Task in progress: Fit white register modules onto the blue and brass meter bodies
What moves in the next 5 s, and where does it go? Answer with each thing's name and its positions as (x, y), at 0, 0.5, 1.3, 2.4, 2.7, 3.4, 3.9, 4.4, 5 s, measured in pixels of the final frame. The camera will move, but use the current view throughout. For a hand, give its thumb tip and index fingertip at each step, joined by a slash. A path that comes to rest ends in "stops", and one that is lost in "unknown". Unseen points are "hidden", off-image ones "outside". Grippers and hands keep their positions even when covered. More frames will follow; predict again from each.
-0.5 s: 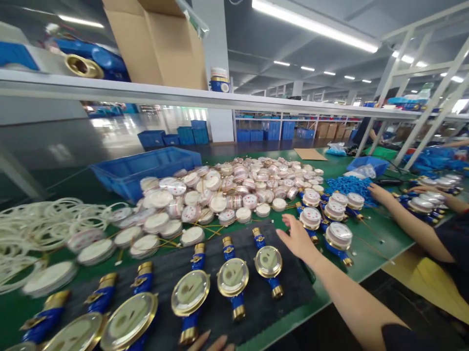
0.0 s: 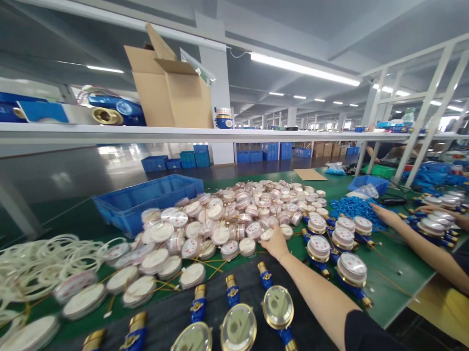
white register module with yellow wire: (267, 235) (288, 323) (306, 349) outside outside outside (302, 283) (290, 283) (286, 303)
right hand: (264, 232)/(269, 223) outside/(290, 289) (323, 315)/(284, 340) (331, 342)/outside (332, 343)/outside (330, 333)/(288, 330) (306, 277)/(297, 261) (287, 275)/(280, 272) (280, 316)/(275, 283)

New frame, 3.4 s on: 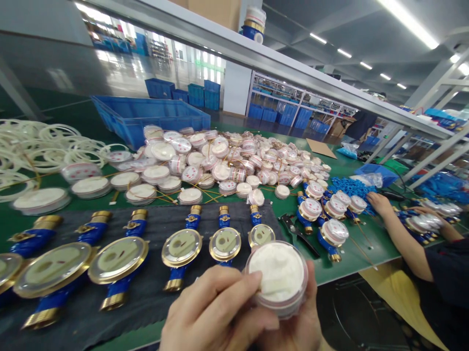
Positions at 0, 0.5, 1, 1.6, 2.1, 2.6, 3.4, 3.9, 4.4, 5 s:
white register module with yellow wire: (276, 278) (285, 225) (271, 224) (262, 237) stops
white register module with yellow wire: (255, 199) (255, 199) (255, 199) (255, 199) (255, 199) (256, 182) (200, 306) (229, 313) (248, 294) (257, 286)
left hand: (266, 312)/(260, 282) (251, 293)/(262, 272) (260, 303)/(274, 281) (258, 303)/(272, 291) unknown
right hand: (310, 261)/(271, 249) (293, 220)/(287, 207) (271, 216)/(265, 214) (256, 243)/(258, 220) (258, 209)/(258, 195) (249, 194)/(256, 170) (232, 307)/(222, 241) (262, 335)/(228, 270) (286, 293)/(248, 264) (269, 322)/(255, 274)

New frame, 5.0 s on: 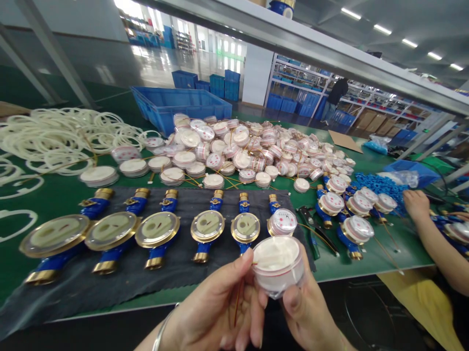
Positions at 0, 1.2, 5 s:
white register module with yellow wire: (278, 264) (261, 262) (235, 223)
left hand: (250, 253)/(269, 309) (240, 252)/(255, 308) unknown
right hand: (295, 295)/(277, 252) (278, 282)/(255, 248) (241, 245)/(222, 215)

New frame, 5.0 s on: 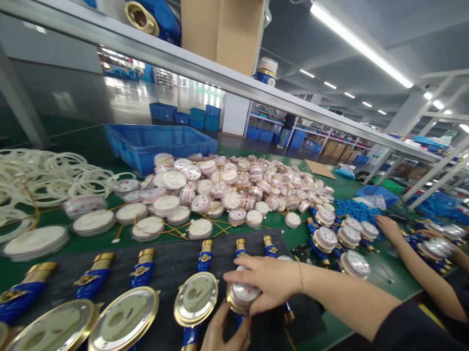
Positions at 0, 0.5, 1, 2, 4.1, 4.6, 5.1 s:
white register module with yellow wire: (292, 220) (292, 217) (311, 296) (307, 330) (189, 312) (197, 308) (197, 308)
white register module with yellow wire: (254, 218) (254, 218) (254, 218) (254, 218) (254, 218) (251, 221) (245, 250)
right hand: (252, 321)/(226, 280) (287, 217)/(289, 209) outside/(319, 275) outside/(302, 284) (192, 349)/(167, 304) (247, 225)/(249, 214) (245, 266)/(246, 230)

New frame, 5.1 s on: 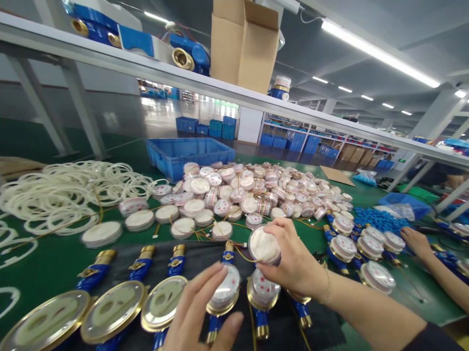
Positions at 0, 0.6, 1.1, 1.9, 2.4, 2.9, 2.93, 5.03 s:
white register module with yellow wire: (265, 246) (284, 292) (285, 316) (231, 282) (186, 283) (182, 303) stops
left hand: (241, 300)/(231, 262) (272, 325)/(266, 291) (267, 339)/(268, 322) outside/(209, 333) outside outside/(144, 340) outside/(145, 339) unknown
right hand: (265, 259)/(266, 226) outside/(290, 260) outside/(303, 268) (216, 343)/(220, 264) (170, 319)/(149, 289) (171, 334)/(130, 321) (171, 335)/(130, 320) (242, 214)/(246, 195)

